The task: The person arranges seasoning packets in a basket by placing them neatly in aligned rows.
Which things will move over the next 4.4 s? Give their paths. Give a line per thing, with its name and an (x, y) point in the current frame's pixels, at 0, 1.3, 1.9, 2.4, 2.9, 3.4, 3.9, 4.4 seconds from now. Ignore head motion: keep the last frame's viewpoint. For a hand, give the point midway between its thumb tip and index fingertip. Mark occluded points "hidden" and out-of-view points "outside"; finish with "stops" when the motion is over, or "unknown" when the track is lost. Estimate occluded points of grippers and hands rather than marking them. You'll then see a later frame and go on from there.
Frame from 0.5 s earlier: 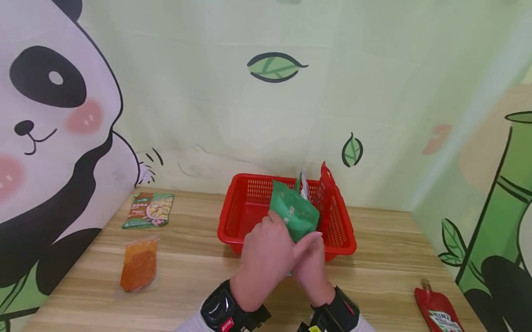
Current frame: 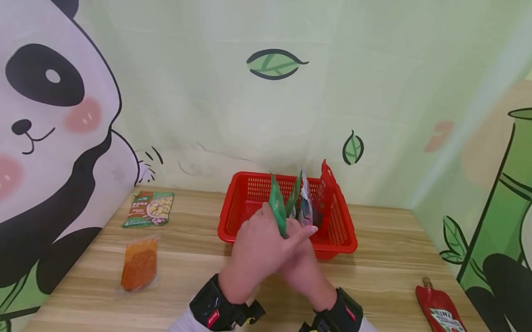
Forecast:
green seasoning pouch: (278, 212) (270, 214) (268, 199) (268, 196) (267, 198) (270, 196) (275, 197) (276, 200)
left hand: (292, 220) (269, 210) (267, 197) (266, 193) (266, 192) (268, 194) (274, 197) (275, 199)
right hand: (264, 233) (288, 240) (300, 246) stops

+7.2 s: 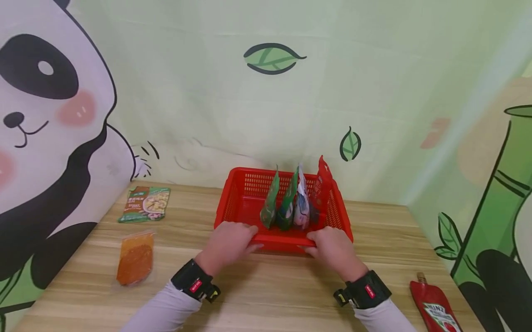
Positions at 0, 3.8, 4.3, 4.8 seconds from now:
red Heinz ketchup pouch: (436, 312) hidden (382, 276) (344, 267)

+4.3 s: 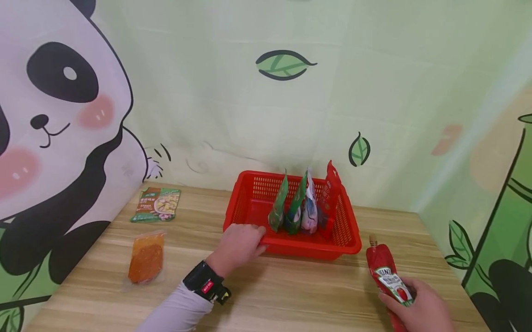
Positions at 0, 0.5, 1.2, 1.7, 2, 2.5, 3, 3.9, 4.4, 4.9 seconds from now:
red Heinz ketchup pouch: (391, 282) (352, 272) (324, 264) (315, 261) (311, 260) (306, 262) (299, 262) (295, 245) (295, 224) (289, 215)
left hand: (261, 238) (271, 238) (306, 236) (305, 232) (300, 226) (303, 227) (302, 227) (286, 210) (296, 214) (287, 217)
right hand: (377, 279) (341, 265) (313, 255) (303, 253) (302, 253) (297, 250) (287, 261) (280, 242) unknown

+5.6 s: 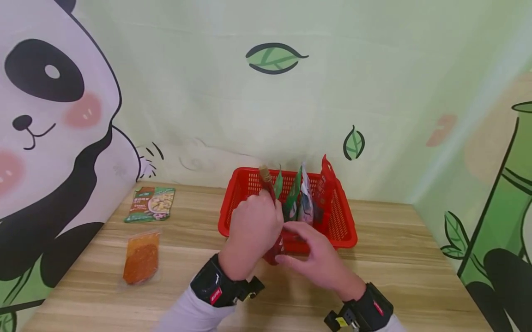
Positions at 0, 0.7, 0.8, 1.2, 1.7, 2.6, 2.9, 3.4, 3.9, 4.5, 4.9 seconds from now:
red Heinz ketchup pouch: (273, 221) (252, 189) (253, 189) (257, 191) (260, 194) (261, 198) (261, 199) (261, 200) (259, 200) stops
left hand: (271, 206) (253, 176) (254, 174) (258, 175) (261, 184) (262, 187) (262, 189) (262, 191) (261, 191) (249, 195) (201, 187)
right hand: (275, 234) (307, 240) stops

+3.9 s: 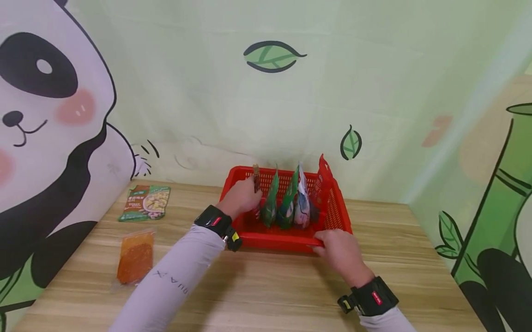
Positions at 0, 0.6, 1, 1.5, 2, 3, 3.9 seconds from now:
green and brown soup mix packet: (145, 203) (145, 203) (145, 203) (145, 203) (147, 202) (147, 204) (158, 193)
left hand: (258, 190) (246, 195) (198, 186) (149, 191) (138, 203) (145, 210) (161, 194)

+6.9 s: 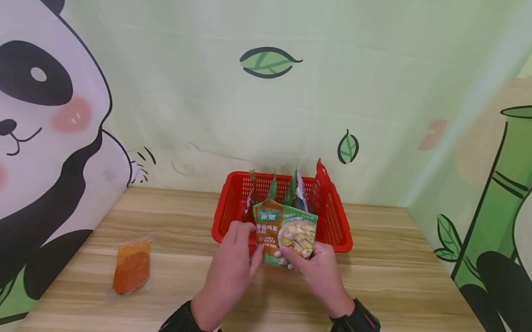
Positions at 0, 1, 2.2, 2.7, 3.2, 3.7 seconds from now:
green and brown soup mix packet: (284, 236) (277, 224) (255, 225) (241, 219) (235, 217) (231, 209)
left hand: (259, 233) (287, 230) (257, 225) (241, 218) (235, 216) (230, 205)
right hand: (279, 239) (271, 239) (271, 247) (295, 245) (302, 245) (303, 244)

